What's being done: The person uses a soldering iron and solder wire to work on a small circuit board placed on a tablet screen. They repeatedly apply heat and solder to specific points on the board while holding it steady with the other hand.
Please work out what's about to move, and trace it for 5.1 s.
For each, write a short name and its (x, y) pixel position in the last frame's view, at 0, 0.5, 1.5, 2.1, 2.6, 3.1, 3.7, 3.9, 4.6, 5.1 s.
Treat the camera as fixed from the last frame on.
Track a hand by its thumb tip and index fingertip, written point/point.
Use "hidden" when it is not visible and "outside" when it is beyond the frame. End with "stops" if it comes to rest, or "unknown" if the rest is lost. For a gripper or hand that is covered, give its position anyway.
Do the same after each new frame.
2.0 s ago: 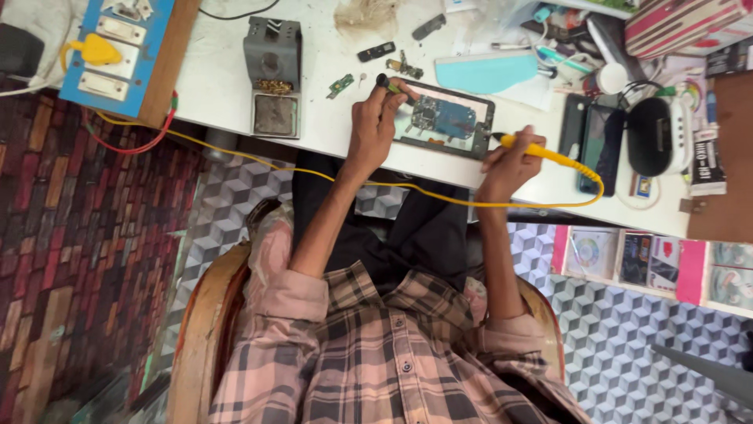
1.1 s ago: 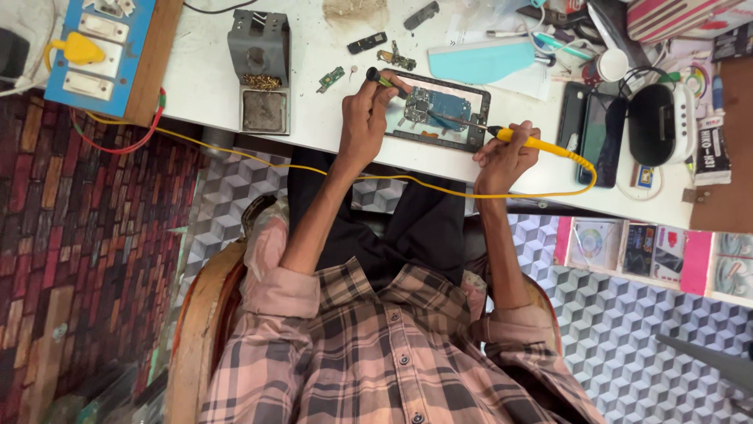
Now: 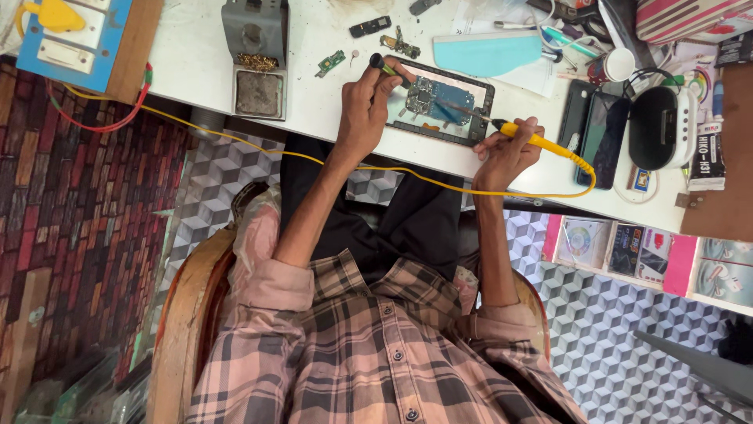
yellow soldering iron: (525, 135) (526, 132) (518, 118) (517, 84) (510, 92) (517, 98) (522, 138) (540, 135) (529, 150) (528, 150)
right hand: (536, 122)/(515, 125) (536, 121)/(516, 121) (504, 92)/(500, 114) (497, 56)/(509, 93) (493, 66)/(499, 100) (500, 70)/(508, 100) (509, 126)/(519, 122) (552, 120)/(531, 119) (535, 134)/(521, 144) (530, 135)/(524, 143)

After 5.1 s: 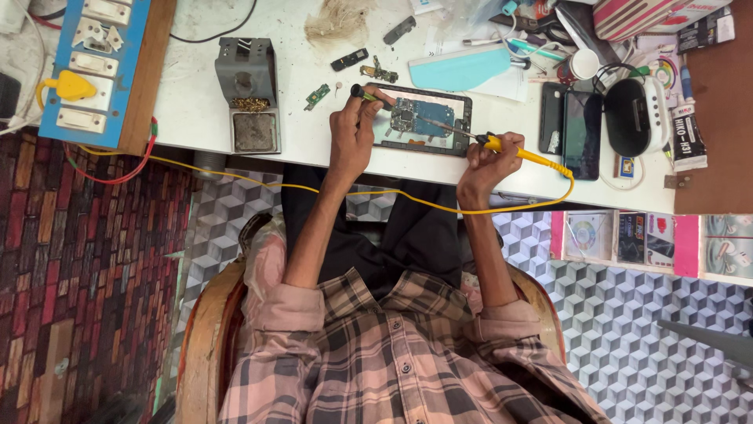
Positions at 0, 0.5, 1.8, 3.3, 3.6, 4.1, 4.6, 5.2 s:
yellow soldering iron: (509, 148) (510, 141) (512, 145) (499, 148) (498, 151) (482, 155) (464, 145) (496, 134)
right hand: (509, 135)/(505, 143) (516, 132)/(502, 129) (520, 135)/(503, 133) (501, 138)/(491, 141) (499, 137)/(490, 144) (477, 135)/(476, 150) (447, 119)/(454, 142) (501, 118)/(490, 127)

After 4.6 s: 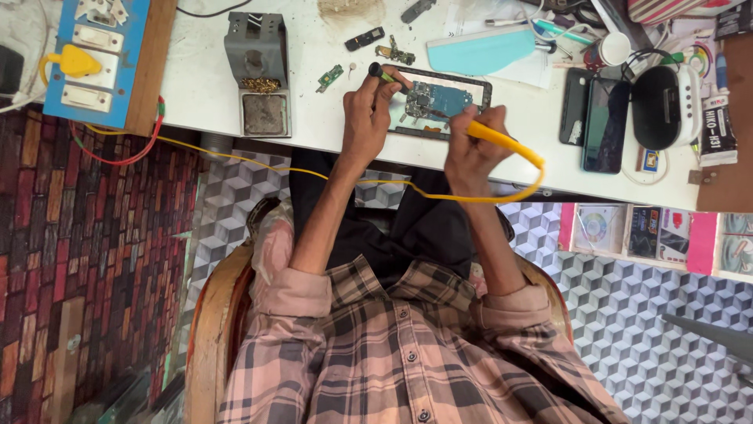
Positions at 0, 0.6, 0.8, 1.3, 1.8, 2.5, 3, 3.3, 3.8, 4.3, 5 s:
yellow soldering iron: (485, 133) (519, 121) (514, 125) (509, 137) (504, 148) (489, 132) (485, 116) (488, 112) (504, 108) (498, 123) (505, 139)
left hand: (394, 77)/(403, 82) (383, 78)/(395, 74) (384, 78)/(391, 73) (389, 78)/(395, 81) (386, 87)/(395, 85) (383, 87)/(394, 87) (381, 86)/(390, 86) (382, 84)/(390, 84) (383, 83)/(387, 82) (381, 85)/(389, 86) (383, 88)/(389, 88)
right hand: (468, 105)/(473, 129) (525, 105)/(512, 114) (522, 107)/(507, 116) (512, 119)/(502, 130) (504, 132)/(499, 142) (478, 107)/(483, 134) (476, 92)/(482, 125) (479, 88)/(482, 117) (495, 82)/(498, 121) (487, 101)/(488, 133) (508, 122)/(498, 135)

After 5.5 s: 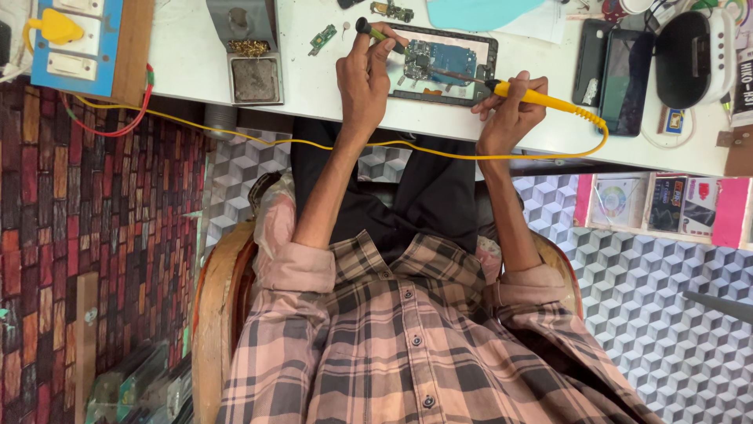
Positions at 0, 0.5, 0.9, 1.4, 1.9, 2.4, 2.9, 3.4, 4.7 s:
yellow soldering iron: (521, 94) (520, 97) (518, 98) (516, 98) (504, 98) (448, 139) (479, 123) (523, 96) (521, 99)
right hand: (526, 73)/(516, 90) (523, 76)/(514, 92) (521, 77)/(513, 94) (519, 78)/(510, 96) (497, 73)/(500, 97) (434, 107)/(444, 117) (473, 85)/(476, 118) (528, 73)/(515, 93) (516, 75)/(525, 89)

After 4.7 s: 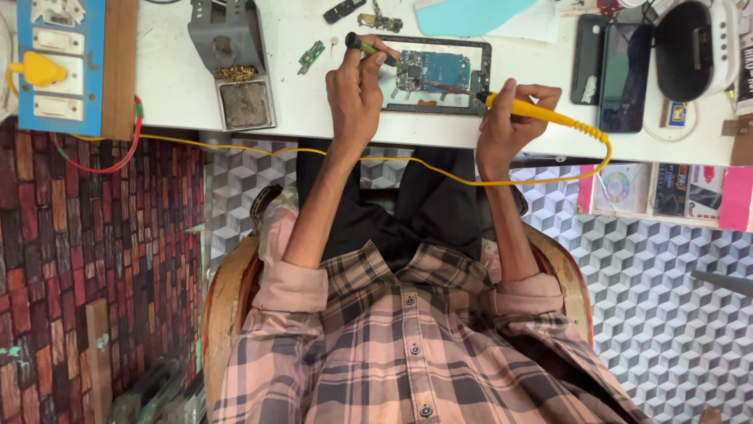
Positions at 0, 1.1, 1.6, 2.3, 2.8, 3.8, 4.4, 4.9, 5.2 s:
yellow soldering iron: (518, 107) (528, 94) (527, 98) (525, 97) (525, 99) (528, 79) (544, 83) (526, 34) (554, 85)
right hand: (511, 84)/(521, 97) (516, 79)/(524, 89) (526, 81)/(528, 93) (526, 81)/(528, 96) (525, 81)/(528, 99) (501, 52)/(511, 84) (551, 73)/(538, 69) (530, 31)/(517, 11) (568, 80)/(539, 71)

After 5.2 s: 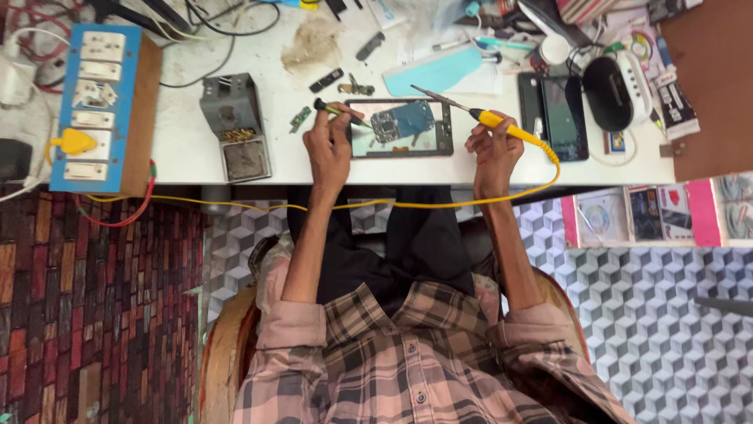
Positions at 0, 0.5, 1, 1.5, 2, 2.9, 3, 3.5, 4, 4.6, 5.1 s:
yellow soldering iron: (500, 125) (513, 135) (511, 138) (490, 130) (484, 131) (483, 133) stops
right hand: (509, 120)/(486, 115) (525, 127)/(504, 129) (518, 127)/(497, 130) (498, 114)/(483, 126) (491, 116)/(474, 127) (482, 119)/(471, 131) stops

